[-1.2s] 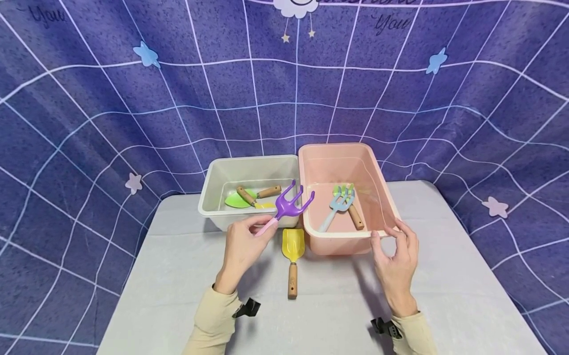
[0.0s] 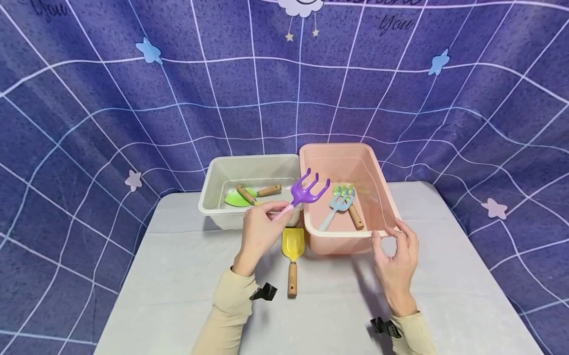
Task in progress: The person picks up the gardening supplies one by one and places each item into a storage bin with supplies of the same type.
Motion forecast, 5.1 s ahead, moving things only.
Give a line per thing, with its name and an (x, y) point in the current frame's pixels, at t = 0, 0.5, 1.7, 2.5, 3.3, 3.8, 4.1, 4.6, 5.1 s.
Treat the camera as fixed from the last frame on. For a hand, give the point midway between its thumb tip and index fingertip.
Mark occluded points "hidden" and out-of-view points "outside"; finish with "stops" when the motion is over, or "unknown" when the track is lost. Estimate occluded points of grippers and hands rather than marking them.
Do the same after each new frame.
purple hand rake with pink handle: (298, 198) (306, 191) (315, 188) (317, 182) (327, 179) (332, 178) (336, 177) (341, 177) (345, 178)
left hand: (285, 207) (293, 200) (304, 195) (309, 187) (317, 184) (323, 183) (327, 182) (331, 180) (335, 182)

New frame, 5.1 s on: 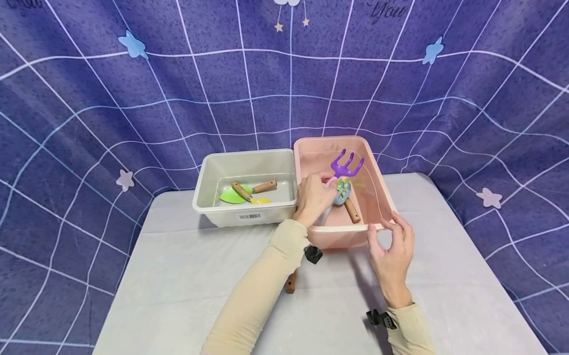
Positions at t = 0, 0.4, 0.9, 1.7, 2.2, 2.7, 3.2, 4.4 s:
purple hand rake with pink handle: (339, 173) (341, 172) (318, 207) stops
left hand: (330, 177) (331, 177) (331, 177) (325, 179) (319, 184) (316, 189) (312, 191) (294, 210)
right hand: (372, 224) (372, 223) (371, 224) (370, 224) (371, 225) (371, 225) (370, 227) (362, 230)

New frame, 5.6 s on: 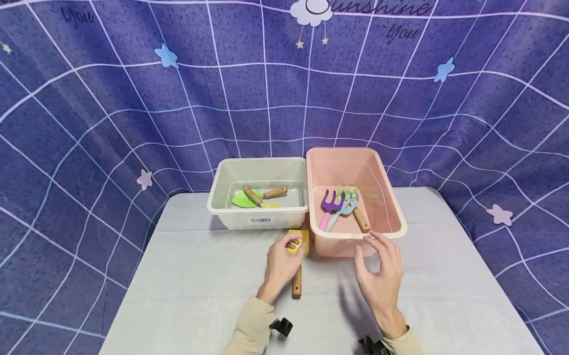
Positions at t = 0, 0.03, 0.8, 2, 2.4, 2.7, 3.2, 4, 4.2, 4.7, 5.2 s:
yellow square shovel with wooden handle: (298, 260) (298, 260) (298, 260) (298, 261) (298, 261) (296, 260) (295, 260) (290, 259) stops
left hand: (298, 242) (298, 242) (296, 257) (294, 265) (292, 266) (290, 266) (288, 266) (281, 266) stops
right hand: (355, 242) (354, 243) (337, 248) (308, 258) (300, 257) (298, 254) (295, 245) (281, 235) (279, 232) (277, 224) (278, 217)

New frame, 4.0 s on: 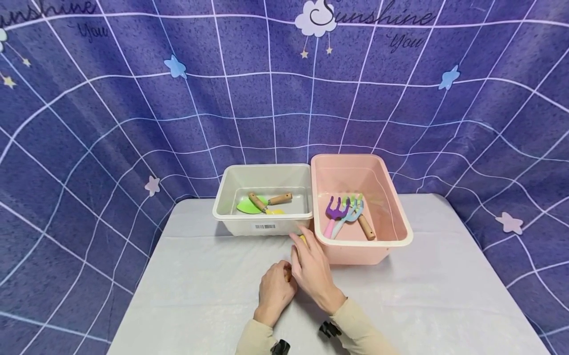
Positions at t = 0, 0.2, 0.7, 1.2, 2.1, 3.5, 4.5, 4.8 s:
yellow square shovel with wooden handle: (294, 265) (292, 265) (290, 265) (290, 266) (278, 264) (261, 262) (252, 262) (250, 260)
left hand: (286, 273) (284, 271) (284, 271) (283, 271) (269, 266) (252, 266) (242, 267) (240, 264)
right hand: (286, 241) (284, 238) (282, 230) (283, 223) (282, 226) (282, 218) stops

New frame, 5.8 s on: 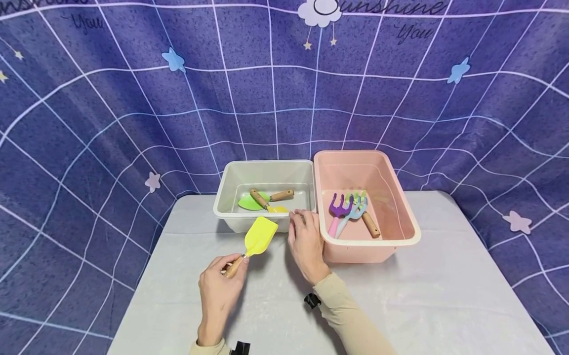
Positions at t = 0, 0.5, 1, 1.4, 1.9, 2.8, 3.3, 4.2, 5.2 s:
yellow square shovel with wooden handle: (249, 253) (249, 247) (248, 239) (246, 227) (250, 220) (248, 208) (248, 205) (250, 195) (254, 187)
left hand: (238, 257) (238, 253) (237, 243) (234, 231) (240, 223) (236, 211) (236, 207) (238, 197) (243, 187)

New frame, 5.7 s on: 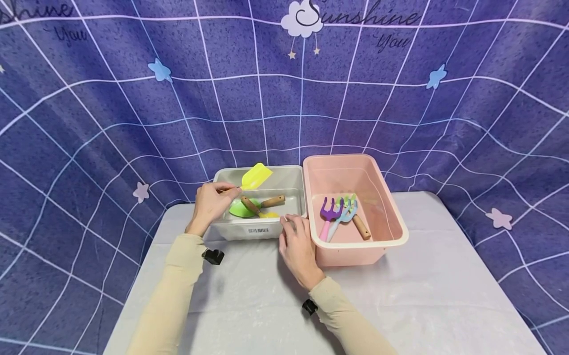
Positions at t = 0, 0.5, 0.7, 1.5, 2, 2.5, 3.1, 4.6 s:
yellow square shovel with wooden handle: (244, 186) (248, 185) (250, 186) (257, 188) (257, 190) (257, 192) (260, 193) (265, 215)
left hand: (233, 188) (237, 186) (239, 186) (246, 189) (246, 190) (247, 192) stops

